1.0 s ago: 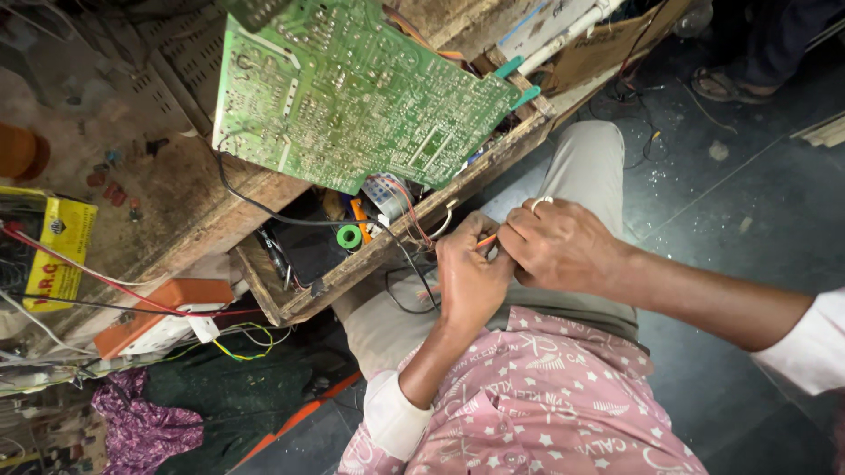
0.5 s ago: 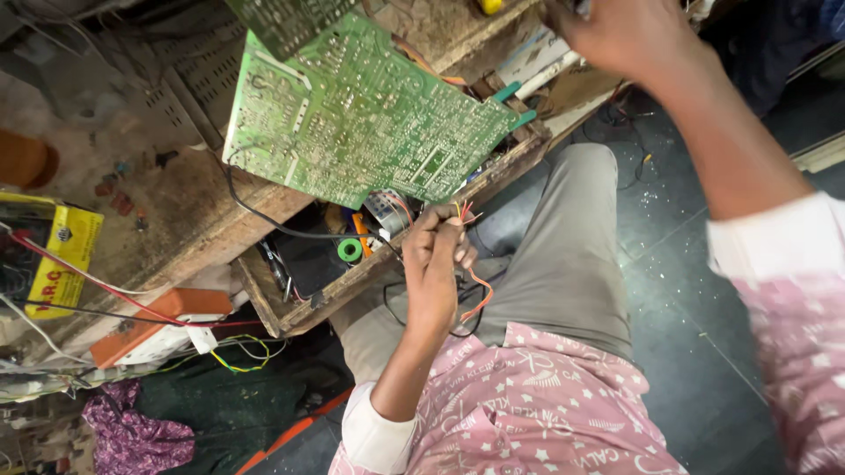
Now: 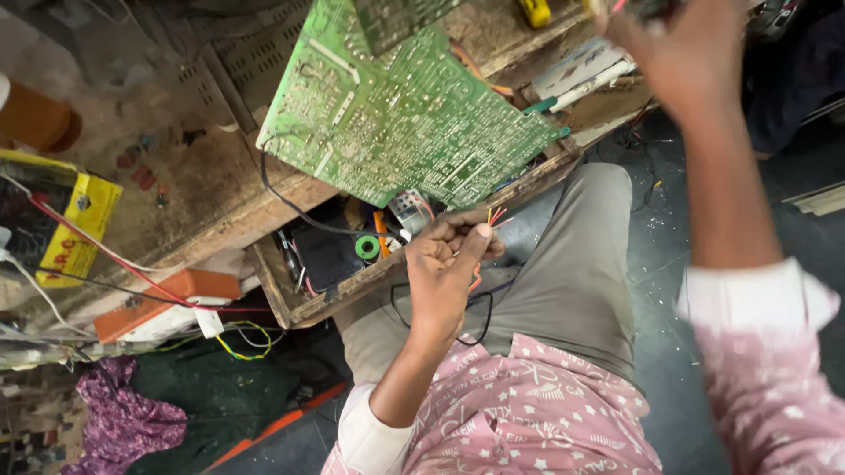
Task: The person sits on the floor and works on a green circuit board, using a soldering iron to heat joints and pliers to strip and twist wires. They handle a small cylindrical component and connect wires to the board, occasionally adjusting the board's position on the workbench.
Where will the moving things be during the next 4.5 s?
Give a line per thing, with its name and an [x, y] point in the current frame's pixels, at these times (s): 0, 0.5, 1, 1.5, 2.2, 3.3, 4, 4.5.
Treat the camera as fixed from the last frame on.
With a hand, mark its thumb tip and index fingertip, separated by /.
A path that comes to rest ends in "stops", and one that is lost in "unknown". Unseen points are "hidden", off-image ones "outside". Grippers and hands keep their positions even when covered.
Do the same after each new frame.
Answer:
small round tin of soldering flux: [631, 8] [533, 230] [520, 232] [520, 237] [529, 231] [527, 239] stops
left hand: [483, 229]/[485, 220] [491, 239]/[482, 226] [485, 235]/[474, 224] [481, 235]/[464, 225] [488, 245]/[469, 228] [490, 243]/[470, 226] [485, 244]/[464, 229] [483, 243]/[462, 227]
right hand: [600, 59]/[623, 16] [523, 252]/[558, 197] [513, 256]/[542, 207] [513, 259]/[541, 211] [521, 256]/[553, 206] [523, 263]/[548, 216] [521, 260]/[545, 214] [518, 264]/[540, 220]

